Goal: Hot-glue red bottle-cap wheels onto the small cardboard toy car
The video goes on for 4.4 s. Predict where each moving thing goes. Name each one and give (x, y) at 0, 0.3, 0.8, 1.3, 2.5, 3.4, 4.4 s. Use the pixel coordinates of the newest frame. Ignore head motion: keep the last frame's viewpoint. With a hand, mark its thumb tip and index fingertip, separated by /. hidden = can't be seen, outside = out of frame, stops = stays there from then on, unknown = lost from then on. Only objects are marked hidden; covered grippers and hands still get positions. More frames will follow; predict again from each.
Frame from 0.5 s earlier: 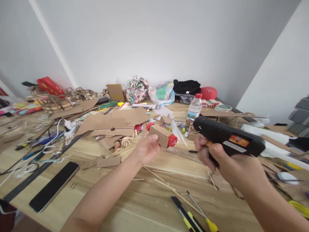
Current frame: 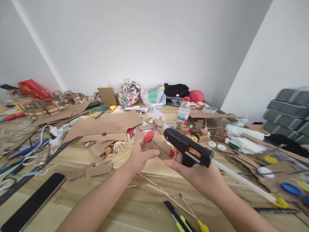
black hot glue gun: (188, 148) (204, 142) (207, 141) (197, 159) (171, 172) (166, 176) (165, 176)
cardboard toy car with red cap wheels: (159, 144) (160, 146) (157, 140) (152, 139) (145, 136) stops
left hand: (162, 152)/(158, 139) (165, 154)/(161, 142) (162, 146)/(158, 136) (154, 140)/(153, 133) (141, 134)/(142, 132) (146, 136)/(144, 135) (144, 134)/(140, 134)
right hand: (157, 155)/(177, 156) (178, 144)/(178, 146) (183, 140)/(176, 146) (181, 166)/(178, 167) (158, 168)/(165, 174) (159, 170)/(157, 170) (160, 172)/(160, 175)

